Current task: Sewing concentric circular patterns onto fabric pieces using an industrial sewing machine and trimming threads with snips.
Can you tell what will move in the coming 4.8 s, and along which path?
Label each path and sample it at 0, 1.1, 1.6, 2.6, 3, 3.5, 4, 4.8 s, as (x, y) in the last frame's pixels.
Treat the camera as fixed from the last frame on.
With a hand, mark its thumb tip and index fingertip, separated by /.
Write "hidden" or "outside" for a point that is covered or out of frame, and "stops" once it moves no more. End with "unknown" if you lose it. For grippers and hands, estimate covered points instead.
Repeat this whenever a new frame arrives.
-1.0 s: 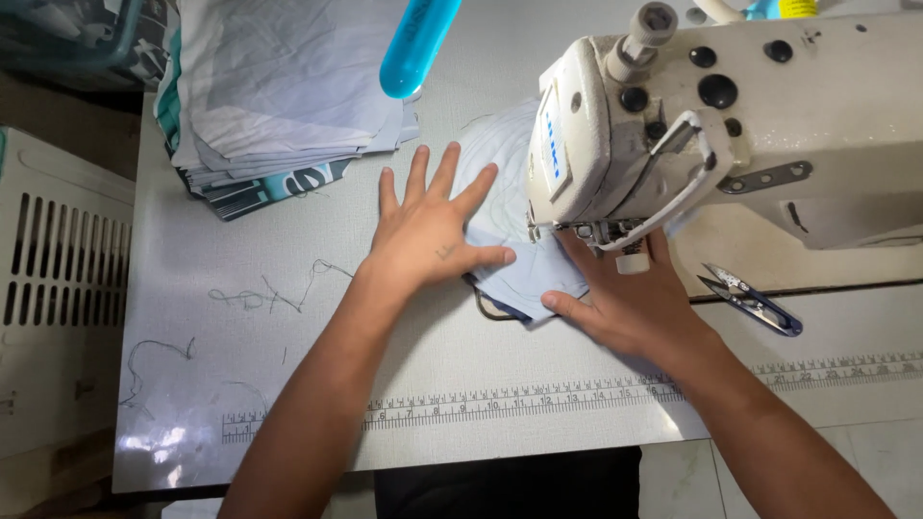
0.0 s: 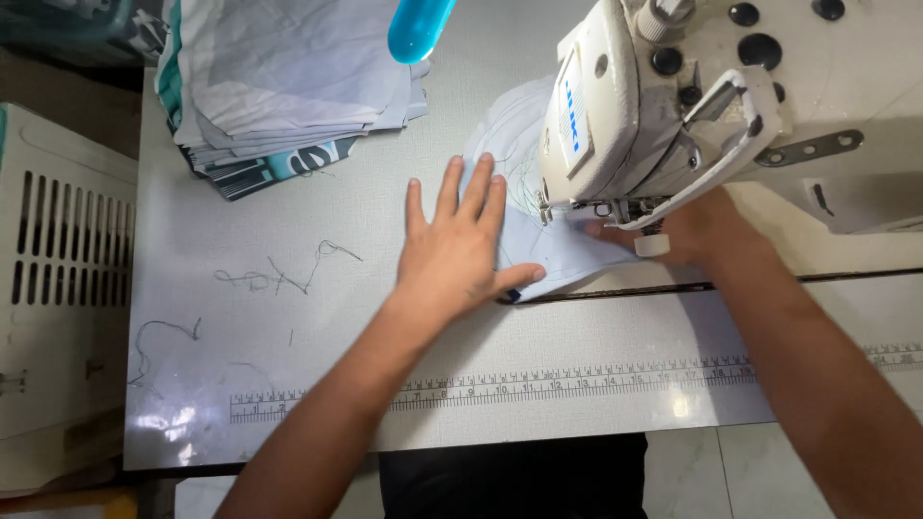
round pale blue stitched fabric piece: (545, 199) (533, 189) (536, 189) (531, 189) (527, 175) (588, 178) (640, 253) (646, 264)
left hand: (547, 272)/(501, 172) (562, 276)/(517, 178) (562, 276)/(517, 178) (563, 279)/(517, 179) (558, 261)/(511, 162) (514, 210)/(501, 91) (521, 187)/(506, 174) (514, 161)/(509, 148)
right hand: (583, 232)/(613, 164) (566, 217)/(626, 163) (568, 221)/(628, 167) (555, 236)/(601, 182) (555, 238)/(607, 183) (569, 267)/(618, 237) (591, 296)/(593, 266) (555, 324)/(551, 245)

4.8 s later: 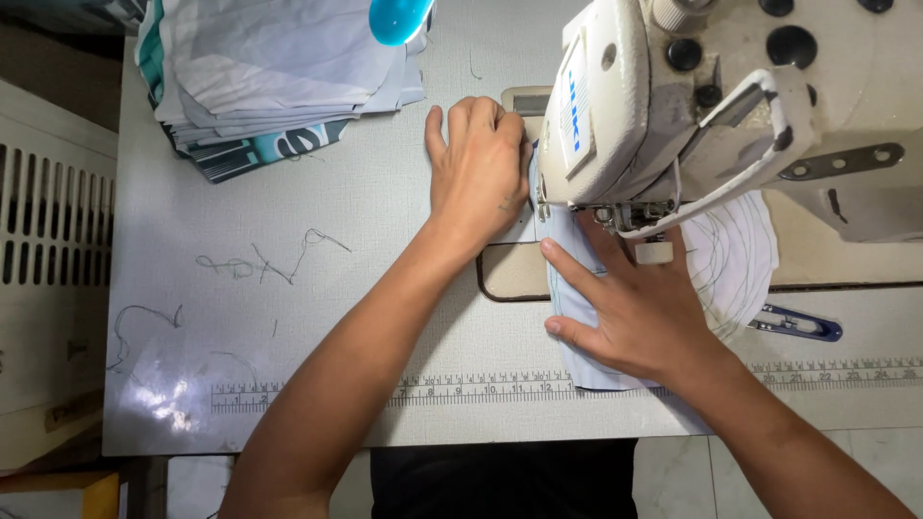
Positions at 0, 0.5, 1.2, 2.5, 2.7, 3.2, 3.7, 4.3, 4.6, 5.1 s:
round pale blue stitched fabric piece: (649, 267) (648, 271) (646, 266) (637, 244) (635, 239) (634, 234) (651, 240) (652, 251) (646, 253) (646, 241)
left hand: (516, 152)/(512, 138) (527, 171)/(515, 165) (535, 147)/(531, 133) (522, 273)/(510, 255) (507, 263)/(510, 241) (513, 246)/(508, 200) (528, 186)/(531, 141) (512, 180)/(533, 157) (531, 249)/(525, 212) (536, 247)/(526, 197)
right hand: (552, 325)/(550, 243) (547, 329)/(548, 244) (530, 328)/(541, 242) (553, 346)/(555, 263) (591, 329)/(585, 269) (601, 252)/(618, 209) (566, 275)/(593, 206) (535, 322)/(559, 249) (520, 339)/(553, 260) (579, 269)/(593, 208)

